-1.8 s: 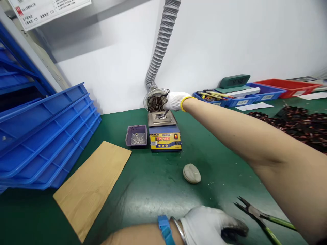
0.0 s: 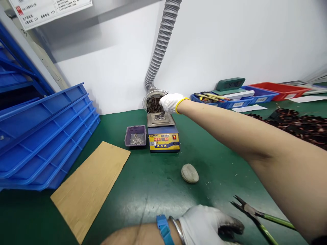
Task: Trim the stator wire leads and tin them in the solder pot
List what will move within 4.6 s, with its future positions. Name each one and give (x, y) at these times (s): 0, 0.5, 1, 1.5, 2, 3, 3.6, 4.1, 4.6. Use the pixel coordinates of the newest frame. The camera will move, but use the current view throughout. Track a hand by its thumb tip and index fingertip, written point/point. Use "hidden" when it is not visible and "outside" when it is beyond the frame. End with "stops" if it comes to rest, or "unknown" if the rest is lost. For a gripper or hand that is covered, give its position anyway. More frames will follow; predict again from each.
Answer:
thin metal scraper blade: hidden (165, 113) (169, 117) (169, 119) (169, 119) (150, 129) (168, 149) (149, 127) (149, 122)
left hand: outside/(247, 237) outside/(246, 236) outside/(246, 236) outside/(246, 234) outside/(247, 235) outside/(245, 234) (177, 156)/(174, 158) (151, 125)/(148, 125) (152, 122)/(147, 122)

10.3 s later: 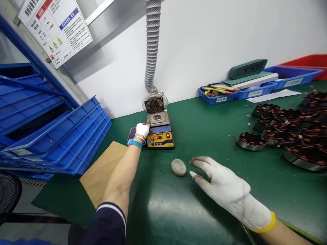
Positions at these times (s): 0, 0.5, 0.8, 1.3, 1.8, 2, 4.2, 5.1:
thin metal scraper blade: (148, 123) (149, 123) (149, 122) (150, 126) (161, 139) (166, 145) (166, 115) (157, 116)
right hand: (195, 170)/(189, 163) (195, 171)/(189, 165) (195, 170)/(190, 164) (194, 169)/(189, 164) (186, 163)/(182, 149) (176, 158)/(170, 147) (166, 116)/(168, 116) unknown

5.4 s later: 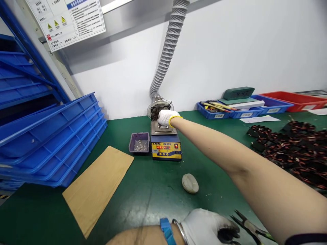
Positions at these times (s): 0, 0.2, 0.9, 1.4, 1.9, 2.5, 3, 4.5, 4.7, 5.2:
thin metal scraper blade: (159, 124) (163, 124) (164, 122) (172, 116) (172, 118) (172, 121) (174, 122) (154, 132) (145, 138) (164, 138)
right hand: (154, 119)/(155, 116) (160, 120)/(161, 117) (160, 119)/(163, 116) (176, 117)/(175, 117) (176, 118)/(174, 117) (174, 121)/(175, 121) (178, 122)/(177, 120) (157, 131)/(157, 130) (147, 139)/(146, 138) (170, 144)/(167, 142)

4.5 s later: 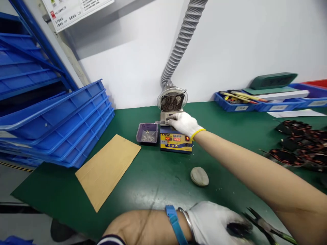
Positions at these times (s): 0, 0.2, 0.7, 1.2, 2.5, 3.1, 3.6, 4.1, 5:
thin metal scraper blade: (163, 122) (153, 129) (174, 129) stops
left hand: outside/(251, 237) outside/(252, 235) outside/(245, 241) (234, 233)/(237, 223) outside outside outside outside outside
right hand: (167, 122)/(166, 121) (156, 130)/(154, 129) (180, 136)/(177, 134) outside outside/(238, 243) outside outside outside outside

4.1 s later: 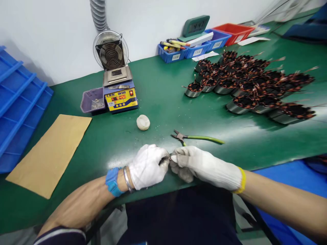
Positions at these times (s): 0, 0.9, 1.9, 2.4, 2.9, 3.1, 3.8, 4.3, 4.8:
copper-wound stator: (163, 161) (161, 166) (164, 180) (160, 168) (158, 152) (156, 151) (157, 150) (157, 151) (152, 155)
green-handled cutting pliers: (188, 140) (188, 140) (188, 140) (187, 141) (189, 143) (186, 132) (178, 165) (177, 165) (185, 145)
left hand: (164, 159)/(164, 164) (168, 179)/(161, 161) (167, 183)/(164, 172) (163, 173)/(158, 166) (161, 154)/(162, 156) (160, 152)/(161, 157) (161, 150)/(161, 157) (161, 151)/(161, 156) (157, 158)/(147, 143)
right hand: (167, 158)/(175, 168) (177, 161)/(175, 164) (180, 168)/(182, 177) (190, 162)/(189, 134) (204, 155)/(205, 148) (196, 140)/(192, 132) (183, 181)/(171, 168) (179, 178)/(169, 166) (186, 150)/(185, 140)

